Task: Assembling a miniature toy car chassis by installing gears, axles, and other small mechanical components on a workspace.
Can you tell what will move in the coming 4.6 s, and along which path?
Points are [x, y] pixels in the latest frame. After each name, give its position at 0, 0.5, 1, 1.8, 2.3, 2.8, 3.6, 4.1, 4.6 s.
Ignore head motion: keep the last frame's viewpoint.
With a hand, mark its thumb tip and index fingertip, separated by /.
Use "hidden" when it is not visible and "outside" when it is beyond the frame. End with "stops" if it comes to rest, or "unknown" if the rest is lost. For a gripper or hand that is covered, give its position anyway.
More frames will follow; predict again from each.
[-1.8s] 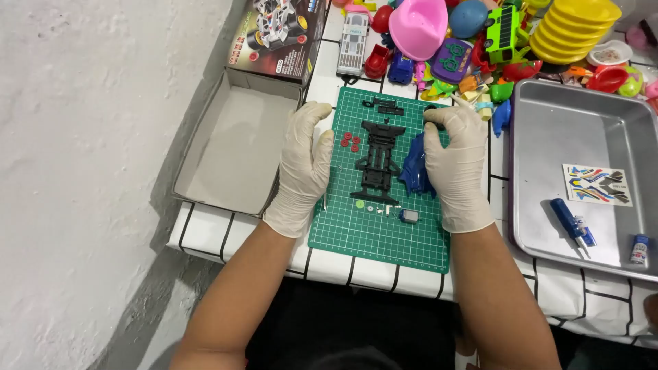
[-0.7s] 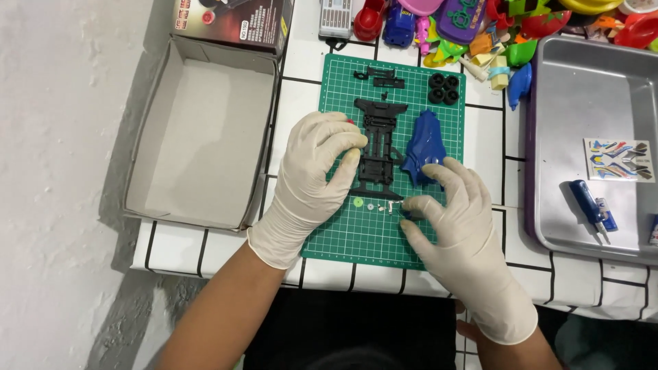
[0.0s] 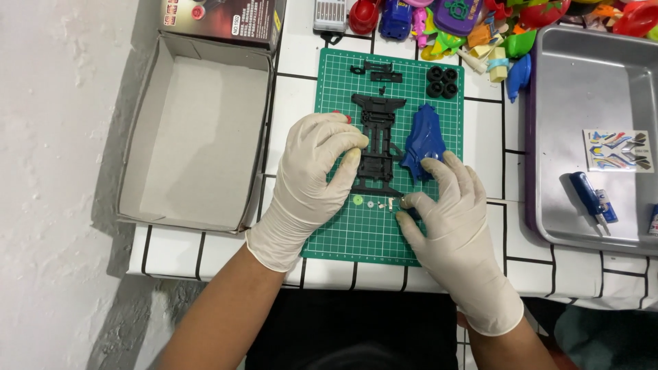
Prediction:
tiny metal contact piece: [399, 209] [407, 210] [435, 109] [436, 114] [425, 118] [418, 115] [407, 99] [387, 81] [365, 110]
left hand: [356, 144]/[363, 143] [359, 146]/[367, 145] [420, 90]/[424, 84] [422, 106]/[422, 90] [424, 116]/[428, 109] [422, 119]/[421, 110] [404, 99]/[406, 101] [382, 81]/[388, 76] [363, 104]/[362, 101]
right hand: [400, 210]/[410, 205] [413, 211]/[419, 210] [436, 106]/[443, 106] [436, 110]/[446, 106] [428, 115]/[432, 110] [416, 115]/[423, 102] [410, 111]/[424, 104] [418, 103]/[423, 109] [386, 123]/[393, 126]

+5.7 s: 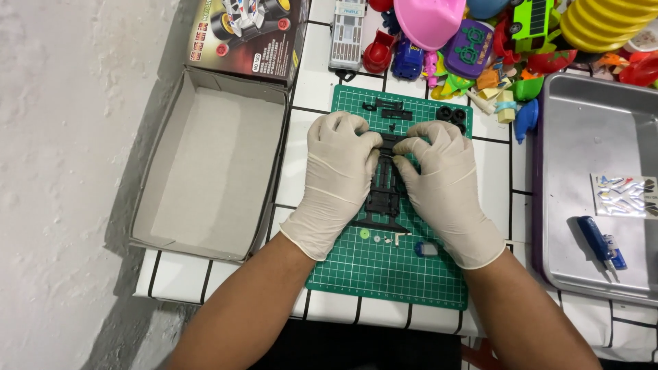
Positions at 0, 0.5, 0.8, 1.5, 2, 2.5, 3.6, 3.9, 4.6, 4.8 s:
left hand: [379, 142]/[376, 138] [426, 208]/[420, 101] [429, 231]/[426, 107] [416, 208]/[458, 142] [421, 190]/[433, 108] [396, 128]/[412, 90] [394, 127]/[414, 90] [405, 130]/[408, 87] [401, 132]/[413, 89] [395, 128]/[417, 91]
right hand: [398, 158]/[401, 154] [399, 165]/[408, 152] [391, 173]/[398, 168] [387, 184]/[387, 181] [394, 182]/[405, 176] [377, 186]/[389, 184] [379, 189]/[387, 190] [376, 197]/[381, 196] [373, 200]/[375, 201] [367, 195]/[372, 191]

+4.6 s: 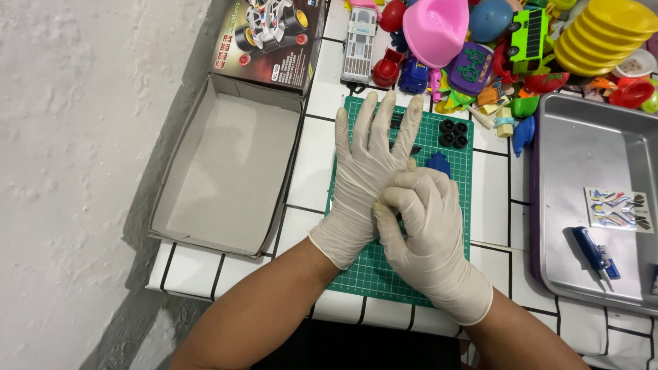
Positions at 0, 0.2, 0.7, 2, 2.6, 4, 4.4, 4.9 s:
left hand: [407, 139]/[420, 99] [402, 135]/[424, 101] [403, 141]/[424, 101] [372, 132]/[388, 121] [371, 126]/[384, 124] [384, 133]/[390, 128] [388, 137]/[391, 130] [400, 141]/[399, 129]
right hand: [381, 198]/[383, 199] [376, 194]/[381, 189] [371, 201]/[378, 196] [448, 143]/[442, 139] [425, 134]/[419, 125] [405, 137]/[407, 132] [406, 138]/[408, 133] [402, 131]/[403, 128]

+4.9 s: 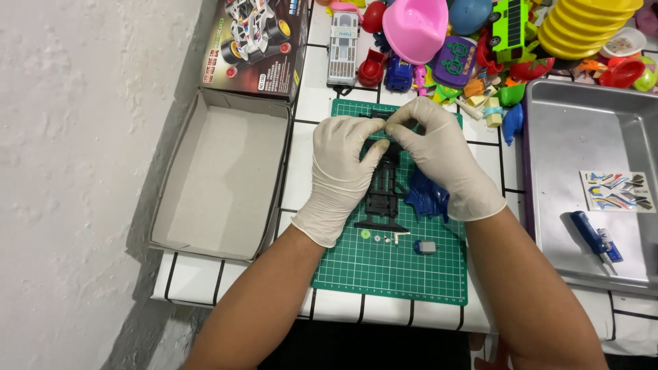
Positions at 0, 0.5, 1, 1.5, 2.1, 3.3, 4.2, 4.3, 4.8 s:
tiny black plastic switch: [385, 126] [396, 126] [396, 130] [396, 149] [390, 152] [389, 155] hidden hidden hidden
left hand: [386, 139]/[384, 127] [386, 130]/[386, 129] [387, 131]/[388, 126] [382, 167]/[376, 116] [380, 170]/[380, 116] [387, 170]/[386, 111] stops
right hand: [389, 129]/[390, 125] [398, 129]/[400, 117] [393, 130]/[398, 127] [400, 151]/[400, 149] [396, 157]/[397, 157] [395, 159]/[399, 157] [394, 157]/[395, 154] [395, 159]/[394, 155] [393, 165]/[398, 165]

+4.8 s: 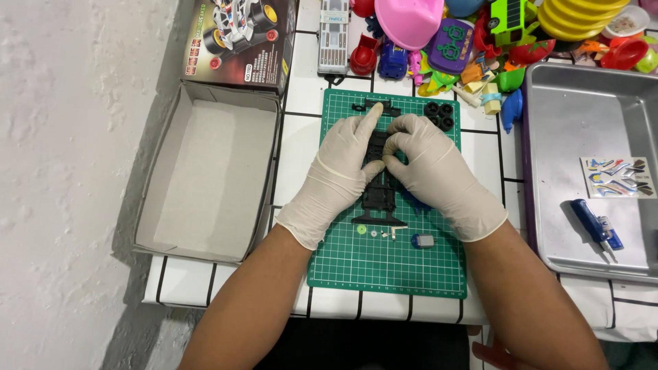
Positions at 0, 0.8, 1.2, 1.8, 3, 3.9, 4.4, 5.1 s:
black plastic gear cover: [391, 111] [391, 111] [391, 111] [383, 111] [387, 119] [389, 131] [387, 136] [381, 144]
left hand: [381, 166]/[378, 102] [379, 166]/[377, 104] [381, 166]/[376, 105] [368, 138]/[366, 96] [368, 122]/[370, 113] [375, 127]/[376, 111] [371, 137]/[373, 124] [369, 148]/[370, 140]
right hand: [388, 158]/[393, 158] [387, 156]/[389, 152] [407, 132]/[395, 123] [401, 115]/[400, 107] [395, 132]/[397, 110] [393, 143]/[393, 117] [399, 143]/[398, 124] [398, 153]/[394, 140]

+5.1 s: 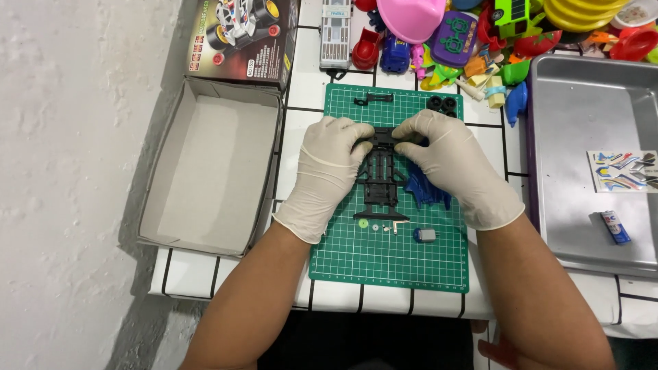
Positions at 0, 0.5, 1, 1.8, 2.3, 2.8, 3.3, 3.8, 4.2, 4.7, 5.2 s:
black toy car chassis: [381, 174] [381, 173] [383, 172] [382, 169] [378, 149] [377, 144] [379, 141] [378, 135] [381, 132] stops
black plastic gear cover: [382, 138] [381, 138] [381, 138] [381, 134] [380, 116] [379, 111] [381, 109] [383, 110] [387, 110] [388, 114] [390, 119]
left hand: [370, 142]/[372, 134] [370, 144]/[371, 136] [370, 142]/[372, 138] [373, 136]/[360, 136] [366, 119]/[364, 113] [365, 113]/[361, 106] [367, 111]/[364, 105] [367, 115]/[363, 103] [373, 116]/[364, 102] [375, 121]/[366, 102] [381, 123]/[375, 103]
right hand: [399, 146]/[396, 134] [399, 146]/[395, 134] [395, 144]/[394, 136] [396, 143]/[391, 133] [392, 129]/[395, 114] [388, 121]/[399, 104] [394, 122]/[398, 106] [392, 121]/[397, 110] [392, 123]/[401, 113] [394, 125]/[406, 115] [397, 128]/[404, 114]

